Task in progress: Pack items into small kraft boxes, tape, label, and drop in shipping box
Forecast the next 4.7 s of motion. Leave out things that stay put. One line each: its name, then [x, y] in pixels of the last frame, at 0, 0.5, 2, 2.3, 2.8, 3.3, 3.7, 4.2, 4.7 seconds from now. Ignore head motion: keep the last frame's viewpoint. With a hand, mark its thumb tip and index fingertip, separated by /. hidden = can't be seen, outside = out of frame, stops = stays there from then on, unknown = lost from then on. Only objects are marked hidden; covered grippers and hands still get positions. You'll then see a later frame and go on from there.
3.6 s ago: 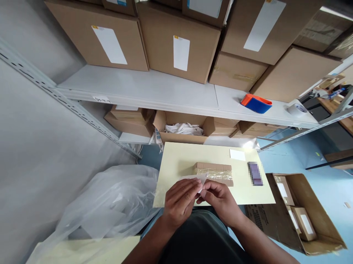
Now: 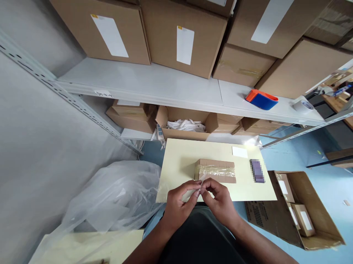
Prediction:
white adhesive label: [199, 183] [200, 185] [159, 190] [182, 177] [228, 182] [220, 168] [218, 167] [217, 168] [224, 168]
left hand: [197, 191]/[201, 187] [200, 192]/[203, 188] [146, 194]/[151, 194] [175, 178]/[178, 183] [218, 184]/[217, 174] [215, 172]/[212, 169] [214, 170]/[210, 166] [209, 172]/[207, 163] unknown
right hand: [201, 189]/[202, 193] [204, 191]/[204, 194] [175, 130]/[175, 130] [197, 175]/[194, 179] [239, 185]/[235, 187] [232, 169]/[227, 171] [226, 169]/[222, 170] [226, 172]/[226, 169] [201, 175]/[201, 163]

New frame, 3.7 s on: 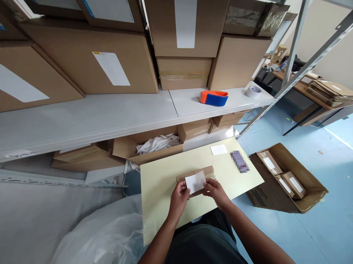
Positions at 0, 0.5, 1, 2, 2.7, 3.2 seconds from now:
small taped kraft box: [196, 180] [196, 180] [196, 180] [196, 180] [213, 174] [277, 183]
white adhesive label: [196, 182] [196, 182] [202, 180] [197, 181] [219, 179] [284, 184]
right hand: [203, 182]/[201, 182] [206, 183]/[205, 179] [180, 199]/[177, 185] [196, 195]/[201, 176] [232, 191]/[233, 171] [308, 206]/[311, 199]

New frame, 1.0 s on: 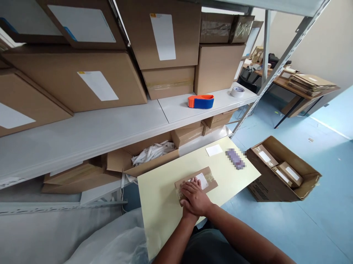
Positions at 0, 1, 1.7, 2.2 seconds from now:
small taped kraft box: [196, 184] [196, 184] [210, 174] [272, 174]
white adhesive label: [200, 181] [196, 184] [216, 178] [279, 174]
right hand: [180, 204]/[176, 190] [196, 197]/[200, 178] [229, 187]/[229, 168] [302, 191]/[305, 184]

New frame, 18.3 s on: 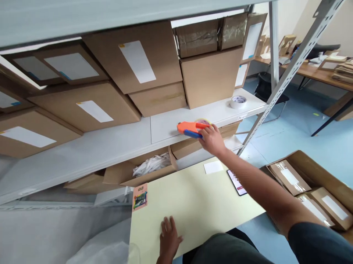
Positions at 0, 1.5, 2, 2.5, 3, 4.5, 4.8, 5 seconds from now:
orange and blue tape dispenser: [193, 129] [223, 195] stops
translucent white wrapping sheet: hidden hidden hidden hidden outside [184, 225] [173, 230] [170, 232]
left hand: [177, 238]/[171, 218] [201, 243]/[190, 217] outside/[145, 262] outside outside [175, 228]/[177, 211] [154, 208]/[150, 201] [140, 205]/[136, 206]
right hand: [211, 173]/[207, 179] [181, 248]/[180, 246] outside outside outside unknown

